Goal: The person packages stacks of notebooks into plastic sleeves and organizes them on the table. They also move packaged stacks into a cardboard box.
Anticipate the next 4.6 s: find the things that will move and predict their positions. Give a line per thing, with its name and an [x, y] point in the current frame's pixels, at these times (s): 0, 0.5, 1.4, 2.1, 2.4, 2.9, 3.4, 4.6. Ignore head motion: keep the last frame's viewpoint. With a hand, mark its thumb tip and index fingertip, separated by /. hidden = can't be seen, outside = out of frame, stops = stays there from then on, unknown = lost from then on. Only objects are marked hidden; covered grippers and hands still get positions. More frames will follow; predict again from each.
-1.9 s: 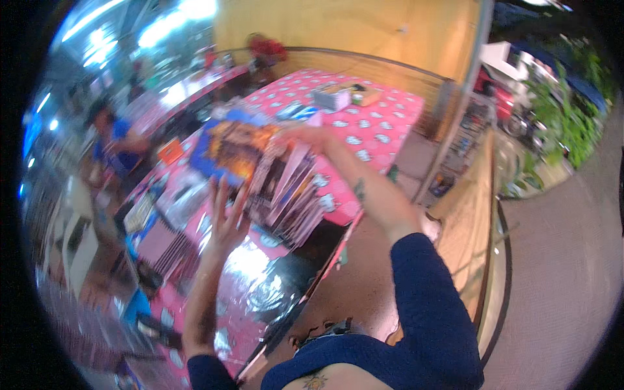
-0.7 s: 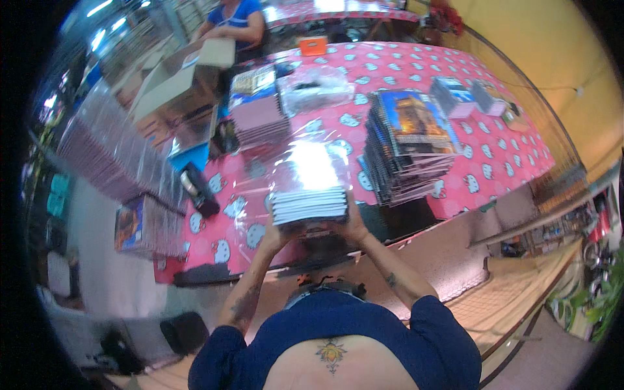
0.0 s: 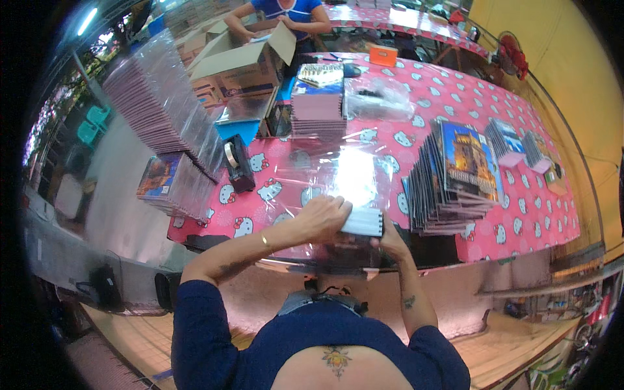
stack of spiral notebooks with tower cover: [351, 224] [271, 238] [285, 171] [330, 191] [331, 202] stops
clear plastic wrapping sheet: [339, 190] [331, 198] [335, 198] [336, 204] [332, 211] [328, 207] [324, 207] [330, 198]
left hand: [344, 236]/[340, 209] [252, 249]/[257, 247] [260, 181]/[275, 180] [314, 188]/[320, 193] [320, 197]/[314, 204] [288, 218]/[287, 211] [268, 205]/[266, 196] [343, 170]/[345, 156]
right hand: [367, 236]/[369, 206] [334, 148]/[329, 144] [345, 221]/[355, 195] [364, 238]/[376, 217] [368, 233]/[379, 214] [359, 244]/[362, 237] [371, 226]/[369, 215] [311, 228]/[322, 208]

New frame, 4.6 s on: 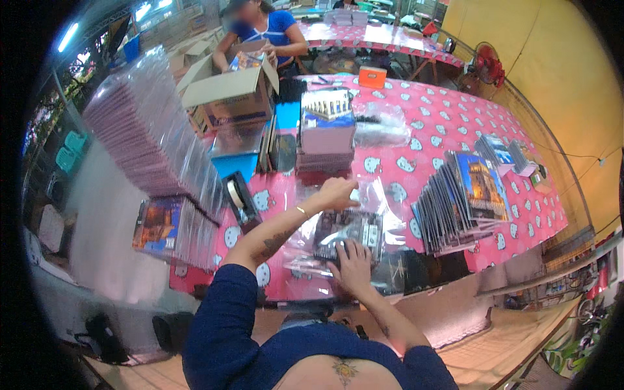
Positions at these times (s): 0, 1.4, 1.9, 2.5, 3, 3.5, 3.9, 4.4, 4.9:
stack of spiral notebooks with tower cover: [349, 235] [345, 237] [343, 233] [348, 234] [350, 234] [341, 233] [335, 220] [330, 226] [332, 224]
clear plastic wrapping sheet: [344, 232] [343, 235] [341, 230] [347, 231] [349, 231] [341, 230] [336, 216] [330, 220] [332, 220]
left hand: [354, 202]/[354, 188] [344, 244]/[348, 234] [265, 229]/[256, 223] [248, 227]/[249, 228] [346, 241]/[328, 238] [361, 267]/[361, 255] [301, 222]/[302, 208] [244, 214]/[244, 216] [279, 210]/[280, 200]
right hand: [331, 264]/[339, 244] [385, 238]/[393, 215] [356, 263]/[358, 240] [355, 263]/[358, 241] [352, 265]/[355, 244] [350, 213]/[354, 208] [376, 186]/[367, 195] [335, 229]/[339, 219] [314, 227]/[310, 196]

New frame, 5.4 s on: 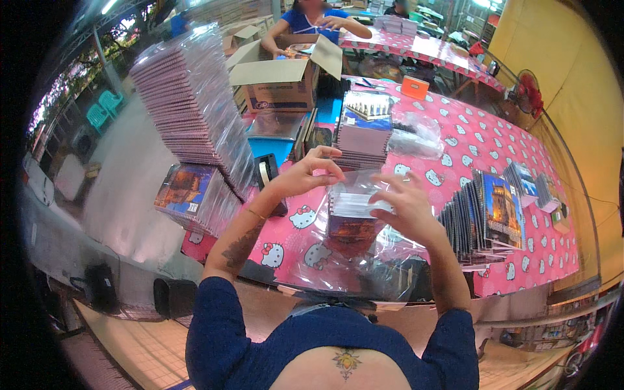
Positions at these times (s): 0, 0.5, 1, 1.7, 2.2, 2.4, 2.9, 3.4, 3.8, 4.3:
left hand: [336, 186]/[341, 180] [369, 202]/[372, 188] [358, 172]/[352, 168] [365, 171]/[362, 164] [348, 211]/[352, 187] [346, 222]/[354, 202] [354, 198]/[351, 177] [286, 181]/[279, 178] [268, 209]/[271, 210] [354, 189]/[352, 183]
right hand: [379, 218]/[381, 195] [368, 230]/[362, 211] [370, 163]/[366, 158] [368, 188]/[364, 177] [377, 218]/[373, 184] [375, 221]/[371, 207] [370, 205]/[373, 186] [370, 197]/[370, 190] stops

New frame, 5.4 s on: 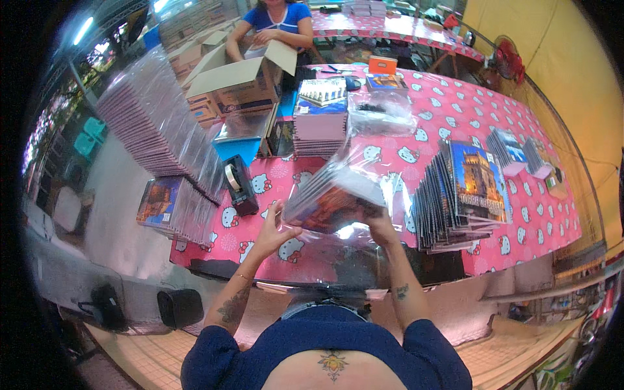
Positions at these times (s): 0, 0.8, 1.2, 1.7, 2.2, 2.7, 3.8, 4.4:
stack of spiral notebooks with tower cover: [333, 200] [314, 212] [312, 210] [323, 212] [321, 213] [320, 216] [330, 209] [326, 210]
clear plastic wrapping sheet: [333, 197] [312, 206] [310, 205] [322, 203] [321, 206] [321, 211] [330, 205] [325, 206]
left hand: [298, 226]/[282, 200] [242, 196]/[244, 196] [264, 196]/[267, 189] [283, 186]/[293, 173] [293, 192]/[302, 188] [331, 199]/[335, 180] [314, 215]/[318, 189] [320, 196]/[314, 186]
right hand: [352, 215]/[355, 194] [301, 205]/[303, 188] [291, 207]/[295, 187] [363, 210]/[386, 188] [345, 235]/[338, 209] [334, 237]/[326, 212] [337, 220]/[330, 190] [331, 204]/[332, 186]

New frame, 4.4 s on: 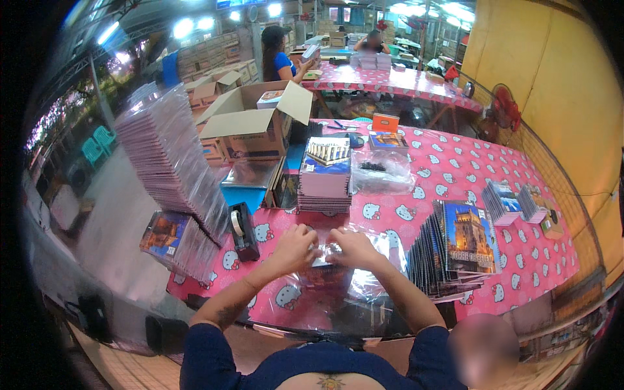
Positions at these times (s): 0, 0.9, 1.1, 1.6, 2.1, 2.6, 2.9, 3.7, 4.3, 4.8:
stack of spiral notebooks with tower cover: [324, 263] [326, 262] [326, 264] [323, 268] [324, 265] [324, 268] [331, 263] [156, 232] [158, 225] [158, 225]
clear plastic wrapping sheet: [324, 259] [326, 258] [326, 260] [323, 265] [323, 263] [323, 265] [331, 260] [156, 232] [158, 225] [158, 225]
left hand: [319, 250]/[314, 240] [322, 256]/[320, 245] [322, 248]/[318, 237] [247, 240]/[237, 235] [243, 255]/[245, 258] [324, 249]/[324, 251] [309, 250]/[317, 238] [148, 243]/[145, 250] [303, 277]/[300, 256] [375, 270]/[384, 245]
right hand: [329, 258]/[331, 241] [332, 262]/[333, 246] [331, 256]/[333, 240] [332, 246]/[334, 239] [334, 246]/[335, 239] [330, 249]/[330, 233] [343, 265]/[356, 227] [310, 299]/[311, 265] [323, 272]/[333, 255] [491, 233]/[504, 227]

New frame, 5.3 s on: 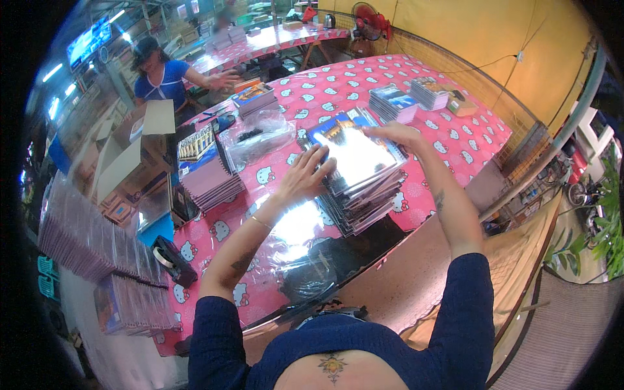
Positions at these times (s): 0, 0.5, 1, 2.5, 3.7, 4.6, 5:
stack of spiral notebooks with tower cover: [355, 151] [341, 142] [295, 165] [254, 259] [258, 250] stops
clear plastic wrapping sheet: [302, 239] [302, 239] [302, 239] [302, 239] [272, 253] [266, 258] [262, 248]
left hand: [324, 187]/[336, 158] [314, 175]/[331, 157] [278, 211]/[286, 212] [280, 280]/[246, 236] [245, 252]/[235, 265] [242, 312]/[237, 307] [212, 253]/[211, 258]
right hand: [365, 135]/[374, 141] [363, 126]/[360, 112] [332, 134]/[319, 124] [271, 275]/[272, 238] [299, 244]/[299, 237] [311, 285]/[306, 279] [257, 291]/[249, 274]

